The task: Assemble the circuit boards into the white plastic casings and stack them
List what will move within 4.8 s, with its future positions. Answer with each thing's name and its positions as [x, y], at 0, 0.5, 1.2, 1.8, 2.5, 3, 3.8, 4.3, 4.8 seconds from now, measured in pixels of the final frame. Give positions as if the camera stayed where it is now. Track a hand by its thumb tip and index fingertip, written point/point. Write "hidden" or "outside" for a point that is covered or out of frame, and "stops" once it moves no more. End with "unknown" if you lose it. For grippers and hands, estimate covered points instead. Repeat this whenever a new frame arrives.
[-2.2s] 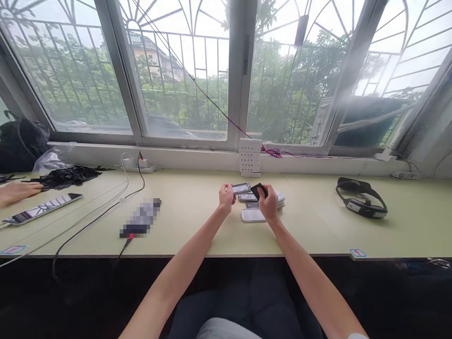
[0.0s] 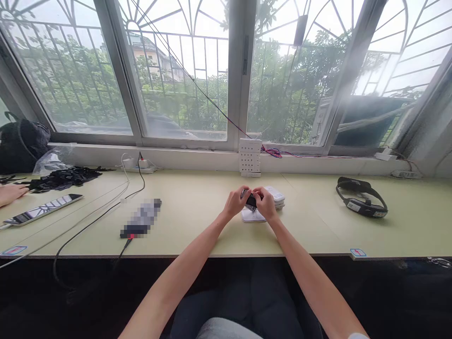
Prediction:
flat black battery: [251, 201] [253, 201] [252, 200] [251, 191] [249, 191] stops
left hand: [251, 191]/[251, 192] [253, 195]/[253, 192] [251, 194]/[252, 193] [245, 186]/[243, 188] stops
right hand: [254, 192]/[252, 193] [255, 192]/[254, 193] [255, 191]/[255, 192] [261, 185]/[260, 187] [257, 185]/[254, 189] stops

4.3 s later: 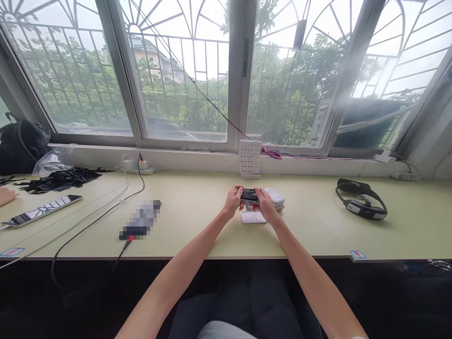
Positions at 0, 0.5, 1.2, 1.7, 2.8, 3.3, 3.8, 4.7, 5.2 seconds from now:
left hand: [244, 187]/[243, 189] [243, 187]/[243, 189] [242, 189]/[243, 189] [246, 189]/[244, 190] [243, 188]/[242, 189] [233, 181]/[234, 185] stops
right hand: [256, 188]/[253, 191] [255, 188]/[253, 192] [254, 190]/[252, 194] [252, 191]/[252, 195] [249, 195]/[251, 193] [239, 224]/[239, 210] [242, 224]/[240, 211] [245, 213]/[248, 212] [245, 210]/[251, 214]

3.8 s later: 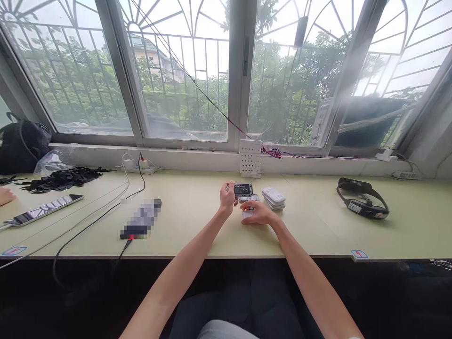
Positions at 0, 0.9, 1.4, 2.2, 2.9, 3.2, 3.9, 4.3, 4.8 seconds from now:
white plastic cover with blue label: [251, 215] [256, 220] [253, 218] [247, 208] [249, 201] [249, 200] [257, 189] stops
left hand: [233, 180]/[234, 185] [234, 181]/[236, 186] [233, 181]/[235, 186] [233, 180]/[235, 186] [232, 180]/[234, 186] [231, 180]/[234, 186] [228, 181]/[231, 187] [226, 180]/[234, 187] [224, 180]/[236, 187]
right hand: [242, 223]/[240, 210] [246, 212]/[248, 211] [246, 209]/[251, 213] [243, 215]/[244, 206] [248, 200]/[249, 208] [252, 200]/[250, 205] [261, 188]/[259, 188] stops

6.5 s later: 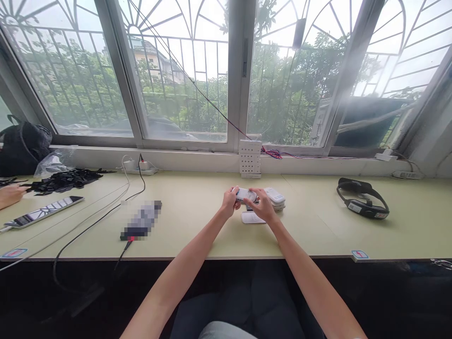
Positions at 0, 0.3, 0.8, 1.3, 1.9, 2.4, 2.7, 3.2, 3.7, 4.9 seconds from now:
left hand: [240, 186]/[238, 191] [240, 190]/[237, 192] [242, 191]/[240, 189] [240, 191]/[240, 190] [240, 190]/[240, 194] [240, 189]/[240, 194] [240, 189]/[239, 194] [242, 188]/[241, 194] [249, 190]/[247, 197] [248, 189]/[246, 200]
right hand: [245, 198]/[247, 190] [245, 198]/[247, 191] [248, 196]/[249, 191] [248, 195]/[251, 189] [248, 197]/[251, 189] [248, 198]/[251, 191] [248, 198]/[251, 191] [250, 194]/[252, 192] [257, 192]/[258, 191] [253, 194]/[255, 193]

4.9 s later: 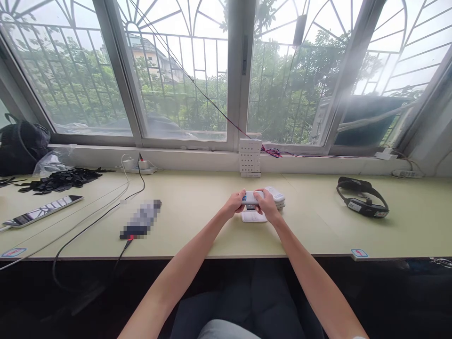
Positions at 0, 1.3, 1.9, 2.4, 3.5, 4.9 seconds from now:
white casing with circuit board: [251, 199] [251, 196] [253, 191] [254, 192] [270, 183] [272, 190]
white plastic cover with blue label: [251, 197] [251, 194] [253, 190] [255, 190] [270, 182] [272, 188]
left hand: [248, 188]/[245, 199] [250, 188]/[245, 195] [253, 192]/[248, 192] [252, 195]/[248, 200] [250, 198]/[252, 199] [248, 197]/[250, 199]
right hand: [253, 193]/[255, 192] [254, 191]/[258, 189] [256, 189]/[262, 189] [254, 187]/[256, 187] [268, 189]/[277, 177] [269, 192]/[275, 188]

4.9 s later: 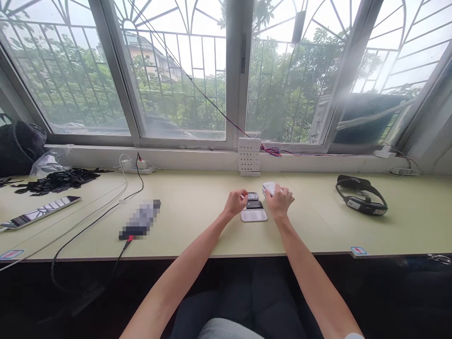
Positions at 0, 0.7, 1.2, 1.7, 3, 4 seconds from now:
white casing with circuit board: [251, 197] [247, 196] [244, 197] [243, 197] [241, 195] [241, 193]
left hand: [247, 196]/[250, 198] [237, 189]/[239, 190] [237, 198]/[238, 192] [241, 203]/[240, 195] [241, 203]/[238, 193] [236, 199]/[236, 189]
right hand: [268, 191]/[274, 187] [244, 201]/[244, 203] [243, 203]/[241, 206] [248, 204]/[248, 198] [245, 208]/[248, 202] [244, 210]/[248, 201]

